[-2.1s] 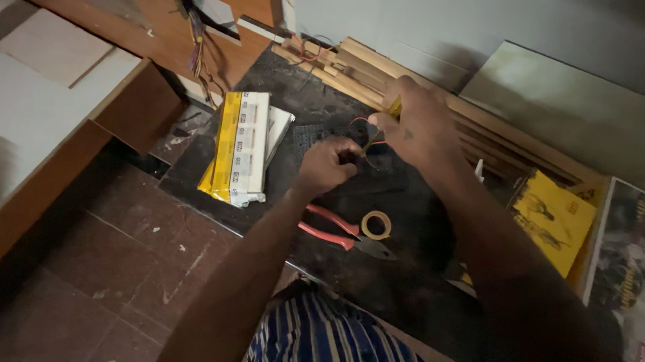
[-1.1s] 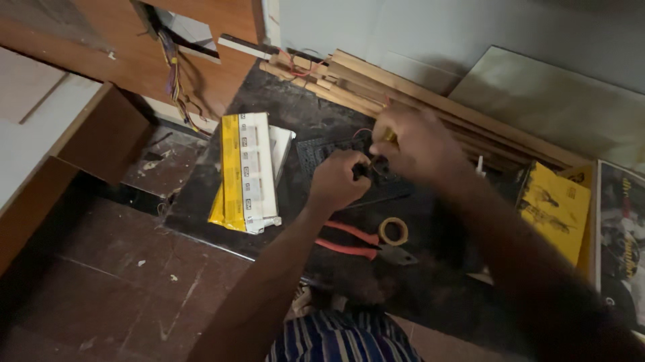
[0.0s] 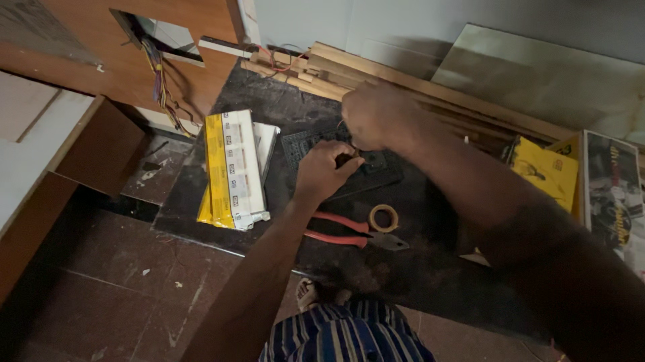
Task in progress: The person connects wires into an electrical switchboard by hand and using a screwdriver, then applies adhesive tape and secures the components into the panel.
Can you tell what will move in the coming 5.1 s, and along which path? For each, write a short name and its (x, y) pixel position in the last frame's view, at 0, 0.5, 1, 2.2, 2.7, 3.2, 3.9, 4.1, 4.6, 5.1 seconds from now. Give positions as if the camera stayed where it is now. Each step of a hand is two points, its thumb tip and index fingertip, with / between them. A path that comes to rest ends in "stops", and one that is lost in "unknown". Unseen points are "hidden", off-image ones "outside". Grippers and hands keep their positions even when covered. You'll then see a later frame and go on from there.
yellow screwdriver: (359, 144) (361, 147) (358, 146) (369, 111) (385, 126) (399, 138) (363, 155) (360, 157) (361, 157) (357, 161)
short red wire: hidden hidden hidden (363, 144) (360, 149) (368, 163) stops
left hand: (361, 161)/(353, 156) (362, 162)/(353, 155) (360, 163)/(352, 158) (358, 167)/(354, 151) (358, 173)/(353, 148) (360, 174)/(354, 148) (357, 178)/(354, 154) stops
right hand: (365, 142)/(364, 136) (364, 134)/(367, 132) (362, 137)/(367, 133) (378, 152)/(393, 146) (359, 143)/(372, 149) (370, 153)/(376, 146) (375, 164)/(376, 162) (373, 164)/(375, 164) (372, 161)/(375, 162) (369, 164)/(370, 165)

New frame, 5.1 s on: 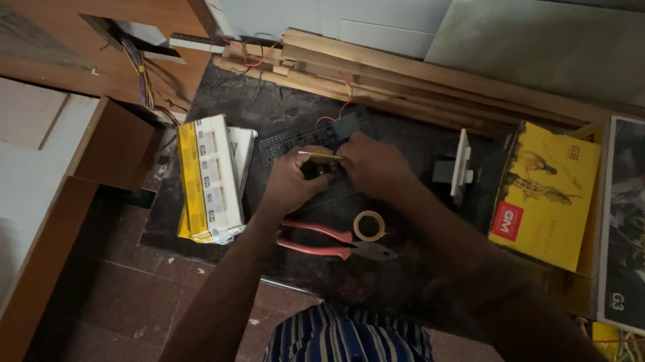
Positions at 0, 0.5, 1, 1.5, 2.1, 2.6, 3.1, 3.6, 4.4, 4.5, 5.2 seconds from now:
yellow screwdriver: (331, 157) (346, 144) (354, 140) (327, 153) hidden hidden hidden (317, 148) (318, 149) (318, 150) (320, 157)
short red wire: (337, 164) (337, 164) (332, 164) hidden hidden hidden hidden (323, 172) stops
right hand: (343, 160)/(346, 159) (343, 160)/(347, 153) (339, 155)/(349, 143) (327, 155)/(335, 147) (303, 157)/(304, 150) (303, 159)/(304, 153) (305, 164)/(310, 157) (309, 148)/(316, 131) (317, 152)/(331, 135) (316, 156)/(326, 134) (318, 142)/(318, 132)

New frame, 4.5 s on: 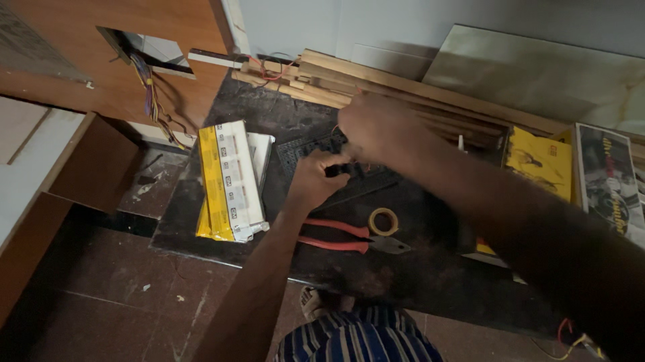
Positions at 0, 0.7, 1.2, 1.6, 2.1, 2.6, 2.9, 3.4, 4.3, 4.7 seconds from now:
right hand: (353, 155)/(362, 136) (355, 143)/(356, 134) (359, 156)/(361, 136) (356, 147)/(358, 135) (360, 155)/(377, 145) (356, 154)/(358, 139) (363, 156)/(367, 146) (353, 159)/(371, 142) (363, 159)/(363, 146) (356, 161)/(369, 142)

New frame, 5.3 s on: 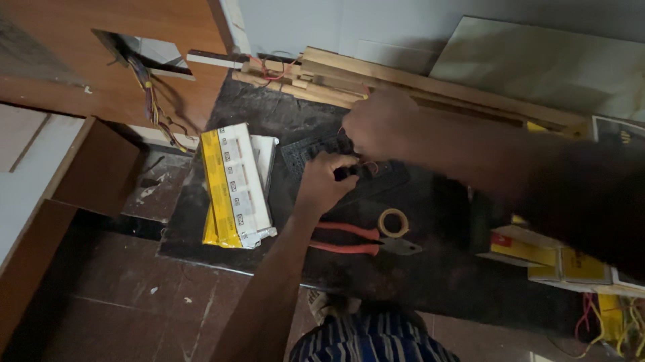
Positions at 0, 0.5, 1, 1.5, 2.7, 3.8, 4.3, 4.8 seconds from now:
right hand: (365, 152)/(372, 143) (374, 157)/(377, 153) (368, 165)/(378, 149) (346, 163)/(375, 142) (379, 164)/(379, 152) (378, 158)/(381, 152) (376, 167)/(374, 150) (371, 155)/(380, 159)

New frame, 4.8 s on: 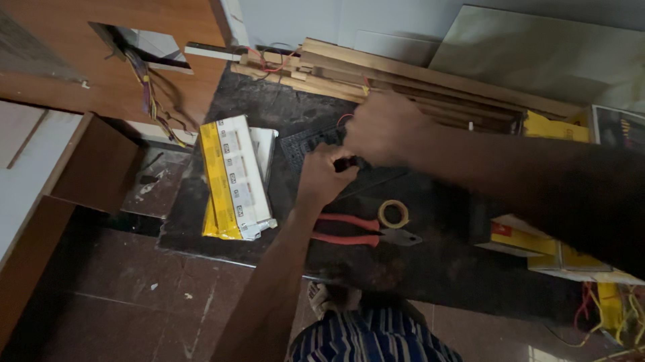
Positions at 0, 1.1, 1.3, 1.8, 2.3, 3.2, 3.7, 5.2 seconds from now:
yellow screwdriver: hidden (360, 156) (360, 157) (359, 137) (367, 144) (367, 142) (373, 121) (357, 137)
thin black wire: (281, 52) (281, 52) (281, 52) (281, 52) (281, 52) (281, 52) (281, 52) (289, 73)
left hand: (356, 169)/(353, 153) (354, 170)/(356, 153) (354, 170)/(356, 154) (355, 168)/(357, 149) (357, 170)/(359, 150) (356, 169)/(353, 152) (320, 118)/(321, 113) (284, 87)/(286, 77)
right hand: (373, 145)/(382, 148) (374, 169)/(368, 156) (369, 166)/(370, 155) (364, 149)/(375, 152) (369, 163)/(371, 156) (377, 160)/(378, 149) (377, 141)/(384, 132) (371, 144)/(376, 146)

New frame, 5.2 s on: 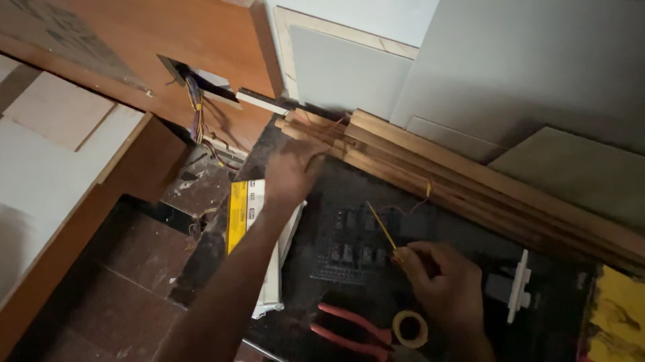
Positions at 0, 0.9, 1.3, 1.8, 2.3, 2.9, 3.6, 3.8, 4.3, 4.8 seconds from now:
yellow screwdriver: (388, 236) (376, 217) (377, 220) (377, 218) (377, 216) (378, 219) (378, 220) (379, 218) (378, 216) (370, 191)
thin black wire: (333, 138) (332, 156) (324, 147) (333, 147) (337, 137) (334, 136) (343, 149) (342, 136) (335, 146) (341, 155)
loose red wire: (338, 126) (316, 134) (307, 133) (312, 127) (312, 132) (309, 133) (313, 150) (309, 147) (299, 138) (310, 119)
left hand: (322, 157)/(326, 146) (312, 189)/(311, 182) (318, 170)/(316, 165) (320, 183)/(318, 165) (320, 168)/(316, 156) (319, 162)/(328, 151) (341, 162)/(348, 170) (343, 155)/(351, 155) (328, 155)/(329, 154) (335, 183)/(339, 172)
right hand: (402, 253)/(408, 252) (356, 234)/(359, 229) (358, 241)/(360, 239) (359, 234)/(361, 229) (352, 235)/(354, 234) (394, 222)/(392, 207) (387, 225)/(385, 218) (386, 225)/(384, 218) (385, 224)/(383, 218) (368, 198)/(368, 195)

